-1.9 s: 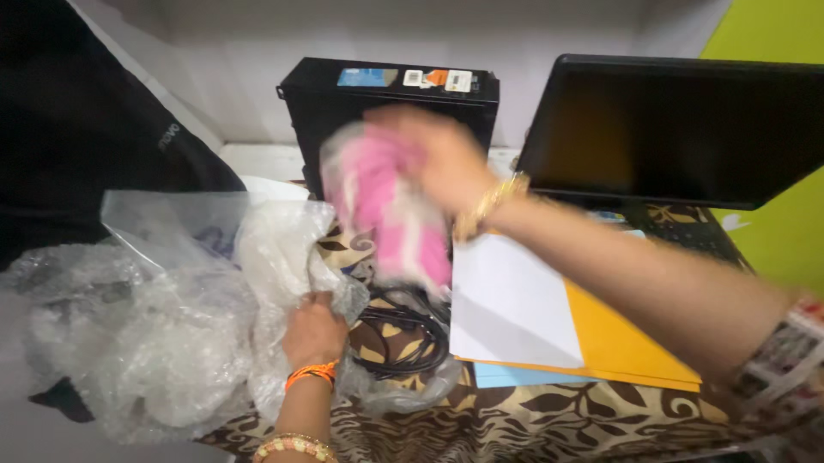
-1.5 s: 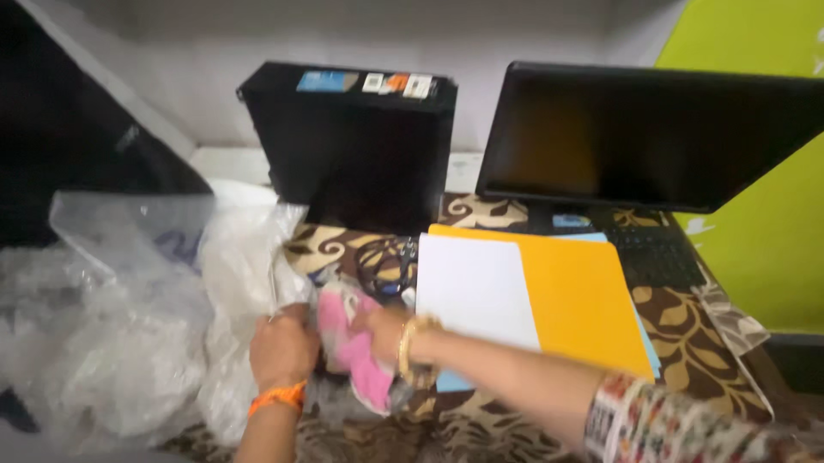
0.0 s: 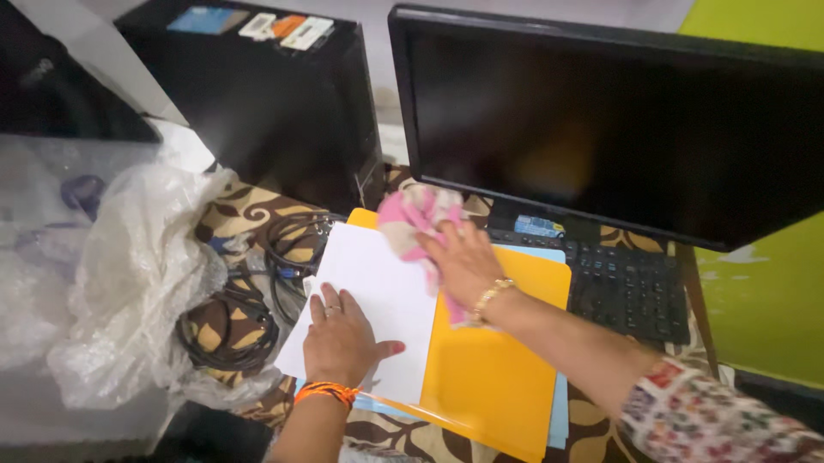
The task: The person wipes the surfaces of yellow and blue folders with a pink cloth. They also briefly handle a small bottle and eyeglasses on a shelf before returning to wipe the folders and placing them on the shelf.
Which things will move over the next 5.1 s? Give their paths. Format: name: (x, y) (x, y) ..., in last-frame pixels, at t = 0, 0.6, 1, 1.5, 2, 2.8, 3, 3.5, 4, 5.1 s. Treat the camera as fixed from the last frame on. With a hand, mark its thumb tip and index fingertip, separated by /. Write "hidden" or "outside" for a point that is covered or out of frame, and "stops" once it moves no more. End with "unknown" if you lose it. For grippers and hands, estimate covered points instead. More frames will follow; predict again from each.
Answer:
pink and white cloth: (422, 229) (404, 312) (349, 342) (498, 376) (473, 294) (497, 263) (524, 253) outside outside (678, 377)
left hand: (402, 349)/(337, 290) (350, 255)/(351, 262) (348, 243)/(326, 246) (385, 329)/(371, 268) (406, 373)/(414, 304) (503, 383)/(467, 302) (506, 391)/(468, 303) (503, 382)/(475, 305) (544, 416)/(537, 346) (587, 351)/(578, 310)
right hand: (445, 273)/(422, 238) (414, 282)/(413, 265) (337, 399)/(314, 350) (519, 393)/(476, 377) (497, 332)/(458, 301) (507, 290)/(475, 257) (533, 277)/(513, 244) outside/(571, 461) outside (718, 397)/(662, 384)

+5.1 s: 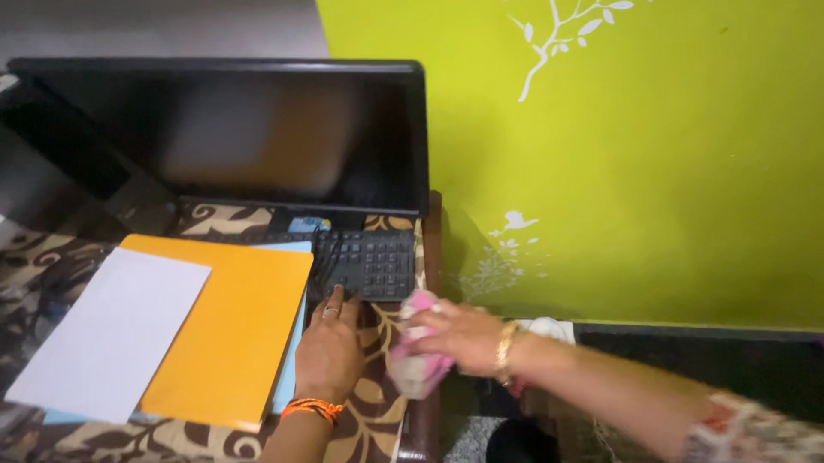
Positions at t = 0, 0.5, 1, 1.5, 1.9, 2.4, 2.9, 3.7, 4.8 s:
pink and white cloth: (418, 345) (418, 258) (460, 204) (443, 241) (441, 312) (433, 393) (373, 430) outside outside
left hand: (353, 334)/(348, 297) (370, 321)/(342, 285) (399, 300)/(396, 260) (409, 316)/(404, 263) (383, 359)/(384, 341) (355, 403)/(370, 357) (294, 434)/(310, 403) (68, 458)/(75, 445) outside
right hand: (451, 357)/(405, 354) (437, 272)/(403, 257) (474, 208)/(463, 180) (459, 249)/(449, 219) (445, 350)/(421, 313) (415, 378)/(403, 336) (361, 414)/(353, 362) outside outside

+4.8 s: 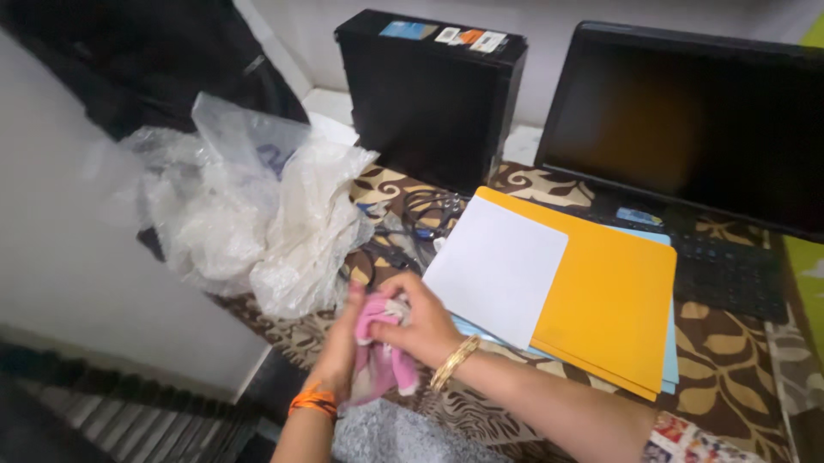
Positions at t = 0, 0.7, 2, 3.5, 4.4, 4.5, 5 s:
pink and white cloth: (382, 345) (570, 282) (558, 350) (392, 343) outside (698, 439) (717, 429)
white paper sheets: (497, 270) (485, 284) (489, 286) (513, 287) stops
left hand: (353, 285)/(383, 298) (444, 279)/(424, 268) (455, 290)/(422, 278) (368, 295)/(370, 283) (503, 357)/(514, 349) (528, 371)/(539, 348) (631, 427)/(640, 406)
right hand: (371, 342)/(382, 302) (566, 280)/(594, 250) (562, 397)/(561, 314) (401, 370)/(395, 330) outside/(685, 427) (719, 443)/(669, 401) (753, 438)/(698, 393)

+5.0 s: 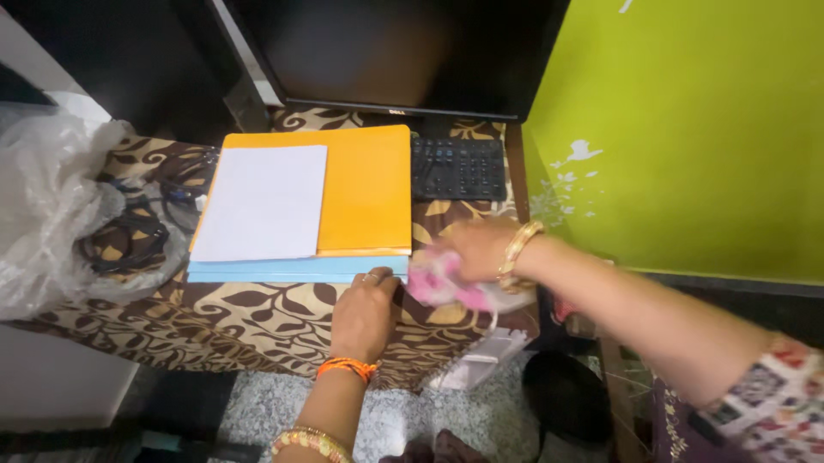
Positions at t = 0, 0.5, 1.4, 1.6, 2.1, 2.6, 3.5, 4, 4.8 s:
pink and white cloth: (448, 283) (503, 244) (564, 346) (488, 278) (474, 317) (494, 276) (493, 253) (567, 347) (349, 102)
left hand: (386, 302)/(395, 282) (435, 280)/(439, 269) (445, 286)/(443, 283) (442, 276)/(440, 276) (436, 271)/(446, 263) (437, 287)/(445, 259) (460, 305)/(454, 290) (508, 268)/(483, 270) (297, 95)/(355, 96)
right hand: (466, 280)/(440, 258) (525, 253)/(501, 226) (557, 332)/(519, 315) (514, 300)/(479, 258) (498, 325)/(463, 301) (534, 284)/(504, 257) (495, 290)/(485, 245) (592, 307)/(548, 292) (334, 111)/(359, 77)

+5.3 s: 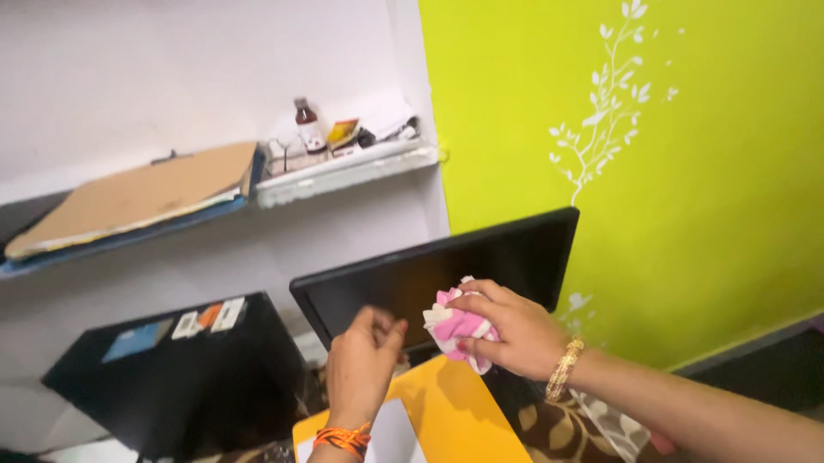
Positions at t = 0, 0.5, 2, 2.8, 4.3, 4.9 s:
pink and white cloth: (457, 328) (405, 249) (452, 359) hidden hidden hidden
thin-framed eyeglasses: (278, 149) (278, 149) hidden hidden (296, 154) (295, 166)
left hand: (402, 332)/(389, 333) (384, 282)/(360, 232) (351, 416)/(348, 390) (258, 153)/(270, 133) (274, 199)/(273, 199) (279, 182)/(274, 180)
right hand: (457, 342)/(452, 300) (409, 269)/(397, 230) (459, 399)/(451, 374) (315, 141)/(291, 136) (297, 176)/(293, 171) (293, 151)/(293, 149)

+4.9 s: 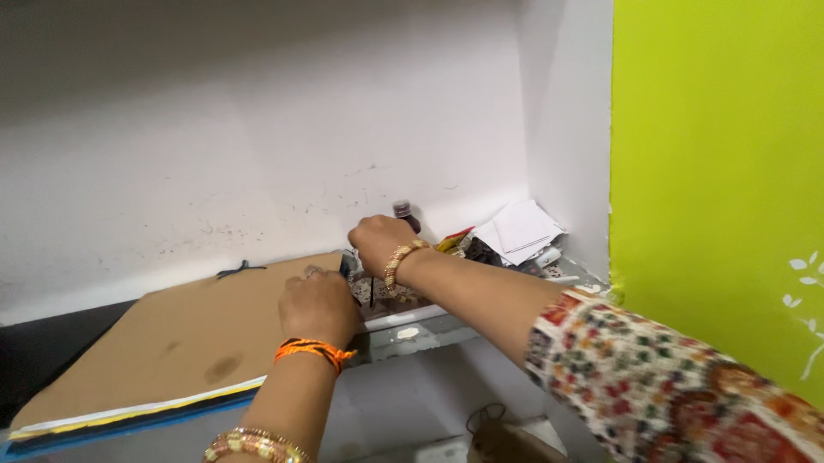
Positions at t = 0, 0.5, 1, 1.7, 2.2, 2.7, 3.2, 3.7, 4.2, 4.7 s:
small brown medicine bottle: (407, 221) (407, 221) (407, 221) (415, 241) (450, 190) (574, 225) (574, 218) (575, 211) stops
thin-framed eyeglasses: (363, 270) (367, 272) (371, 277) (378, 243) (378, 243) (378, 243) (378, 243) (378, 243) hidden hidden
yellow and red packet: (452, 240) (452, 240) (452, 240) (452, 240) (452, 240) (452, 240) (463, 233) (458, 235) (436, 248) hidden
left hand: (342, 298)/(335, 294) (344, 314)/(327, 312) (348, 314)/(328, 310) (370, 279)/(366, 277) (423, 262)/(420, 258) (530, 251)/(522, 246) (447, 223)/(434, 235) (439, 211)/(441, 258) (414, 237)/(406, 238) (349, 286)/(341, 277)
right hand: (362, 252)/(362, 247) (360, 249)/(360, 242) (363, 243)/(363, 240) (393, 225)/(376, 183) (433, 198)/(434, 144) (542, 228)/(537, 200) (494, 231)/(487, 215) (464, 281)/(468, 266) (443, 258)/(448, 249) (370, 246)/(369, 240)

